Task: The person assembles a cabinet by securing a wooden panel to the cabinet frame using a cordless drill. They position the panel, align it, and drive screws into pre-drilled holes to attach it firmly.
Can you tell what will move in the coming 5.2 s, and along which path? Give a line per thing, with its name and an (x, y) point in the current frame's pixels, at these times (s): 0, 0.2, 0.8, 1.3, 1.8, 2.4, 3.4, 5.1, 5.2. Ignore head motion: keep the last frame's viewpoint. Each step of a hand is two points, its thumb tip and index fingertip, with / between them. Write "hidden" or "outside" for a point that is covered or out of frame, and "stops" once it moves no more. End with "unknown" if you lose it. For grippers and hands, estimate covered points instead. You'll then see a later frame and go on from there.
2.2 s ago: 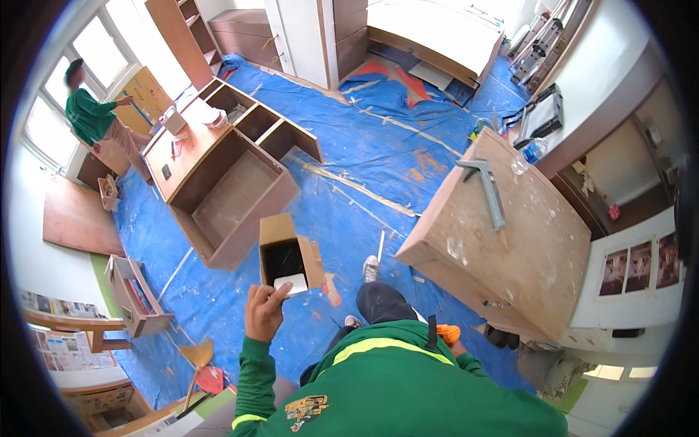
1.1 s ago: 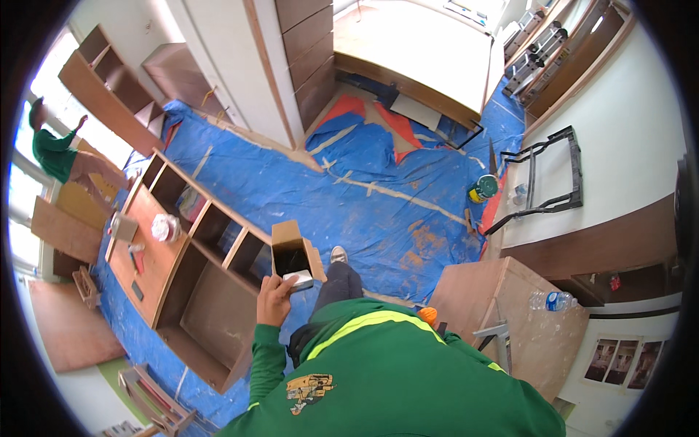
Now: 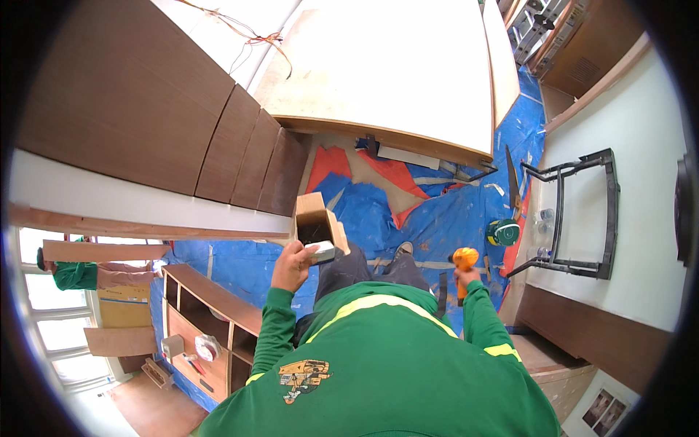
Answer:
orange cordless drill: (465, 260) (478, 231) (451, 268) (417, 230) (432, 237) (399, 250) (402, 193) (419, 141) (416, 136)
small open cardboard screw box: (318, 231) (323, 181) (329, 89) (365, 78) (396, 96) stops
left hand: (311, 261)/(318, 248) (315, 220)/(322, 206) (329, 116)/(336, 109) (362, 102)/(368, 96) (387, 121)/(392, 118) (394, 107)/(394, 107) (387, 96)/(385, 95) (381, 127)/(382, 129) (377, 128)/(378, 131)
right hand: (453, 271)/(455, 272) (466, 241)/(465, 240) (439, 258)/(442, 261) (399, 238)/(405, 240) (420, 239)/(422, 245) (387, 249)/(387, 256) (393, 188)/(391, 198) (410, 145)/(414, 146) (407, 140)/(411, 140)

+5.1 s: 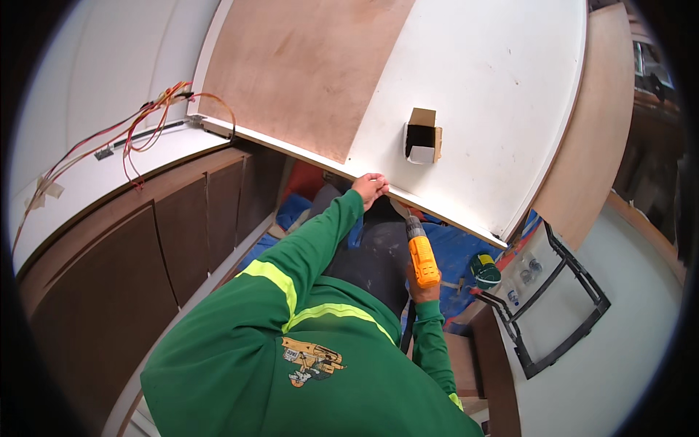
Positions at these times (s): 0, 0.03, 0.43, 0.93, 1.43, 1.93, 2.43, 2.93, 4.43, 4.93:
orange cordless drill: (422, 257) (420, 256) (380, 227) (362, 217) (345, 213) (330, 188) (331, 180) stops
small black screw: hidden hidden (358, 179) (344, 176) (344, 169) (343, 163) (343, 158) stops
left hand: (387, 174)/(387, 173) (380, 176)/(381, 176) (346, 168)/(350, 171) (339, 168)/(344, 171) (340, 166)/(344, 169) (342, 166)/(342, 165) (340, 159)/(343, 161) (340, 160)/(341, 161) (340, 157)/(343, 159) (342, 152)/(338, 154)
right hand: (408, 266)/(414, 259) (405, 264)/(412, 256) (369, 241)/(374, 227) (350, 232)/(355, 219) (340, 221)/(348, 211) (338, 199)/(346, 193) (337, 193)/(345, 189) stops

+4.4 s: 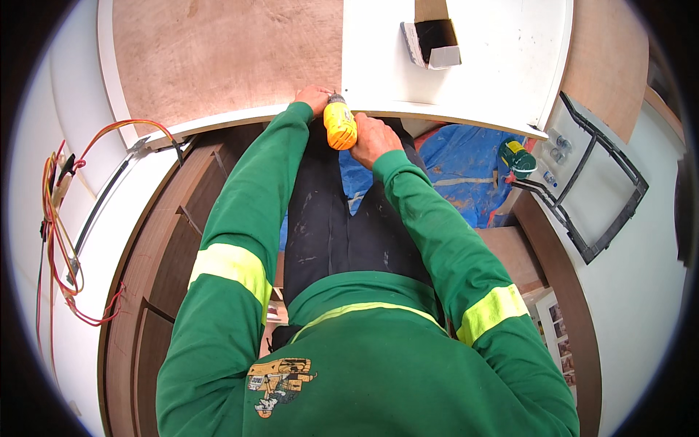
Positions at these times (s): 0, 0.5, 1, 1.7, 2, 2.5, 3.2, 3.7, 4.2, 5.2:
orange cordless drill: (340, 125) (339, 127) (340, 126) (342, 118) (350, 116) (349, 116) (347, 117) (348, 118) (357, 114) (354, 116)
left hand: (329, 97)/(333, 96) (329, 90)/(326, 94) (331, 90)/(334, 94) (324, 93)/(324, 89) (309, 83)/(270, 60) (314, 86)/(272, 59) (315, 87)/(273, 60) stops

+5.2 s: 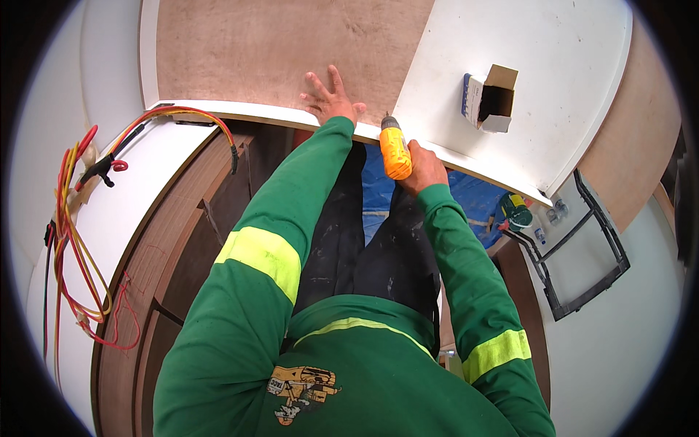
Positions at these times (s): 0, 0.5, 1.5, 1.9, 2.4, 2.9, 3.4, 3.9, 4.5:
orange cordless drill: (395, 151) (396, 152) (398, 148) (397, 149) (398, 145) (419, 180) (431, 236) (433, 231) (441, 230)
right hand: (393, 166)/(409, 156) (393, 166)/(409, 155) (400, 163)/(413, 150) (405, 162)/(414, 149) (413, 149)/(417, 138) (427, 192)/(435, 181) (433, 246)/(441, 241) (436, 242)/(444, 236) (442, 241)/(449, 238)

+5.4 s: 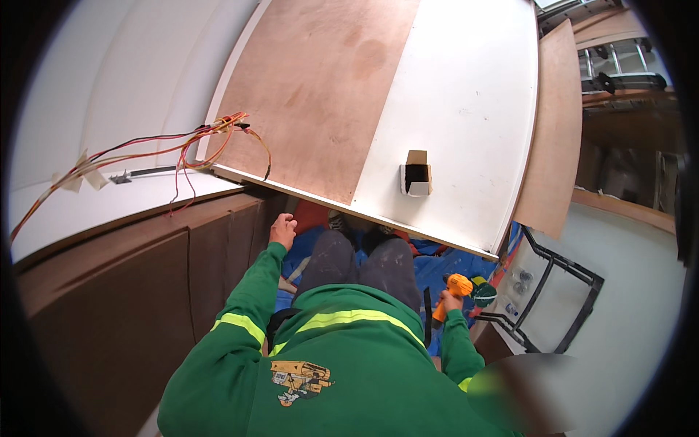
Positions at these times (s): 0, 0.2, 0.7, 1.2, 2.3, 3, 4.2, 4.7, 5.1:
orange cordless drill: (458, 287) (467, 310) (505, 352) (485, 265) (499, 168) (543, 61) outside outside outside
left hand: (293, 219)/(293, 216) (289, 224)/(291, 223) (282, 247)/(281, 248) (319, 193)/(319, 194) (294, 277)/(293, 279) (317, 117)/(314, 125) (530, 140)/(526, 146) (418, 29)/(420, 35) (383, 2)/(385, 10)
right hand: (442, 290)/(445, 288) (449, 311)/(454, 307) (492, 333)/(500, 331) (481, 254)/(497, 252) (511, 175)/(511, 162) (541, 63)/(546, 62) outside outside outside

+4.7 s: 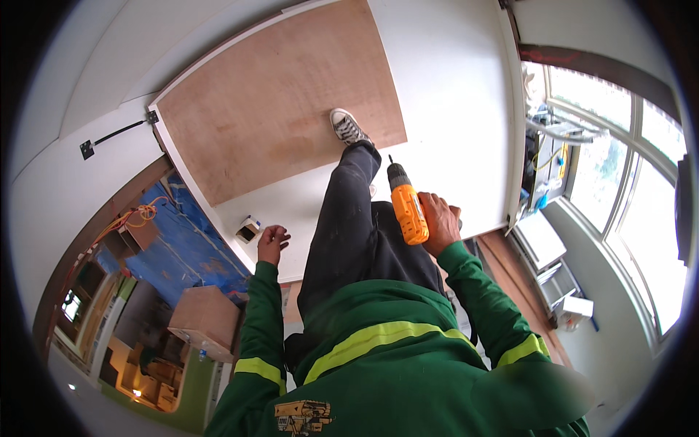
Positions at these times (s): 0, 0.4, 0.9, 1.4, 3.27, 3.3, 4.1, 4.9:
orange cordless drill: (407, 210) (421, 190) (423, 127) (459, 51) (393, 67) (384, 66) (302, 92) (326, 130)
left hand: (281, 230)/(282, 229) (285, 197)/(286, 196) (290, 204)/(291, 204) (354, 230)/(353, 229) (267, 74)/(270, 74) (261, 70)/(265, 69) (268, 51)/(271, 52) (319, 62)/(320, 67)
right hand: (415, 219)/(418, 199) (424, 196)/(429, 176) (432, 133)/(426, 109) (464, 62)/(458, 41) (395, 73)/(407, 62) (385, 72)/(398, 61) (285, 96)/(305, 97) (303, 125)/(320, 124)

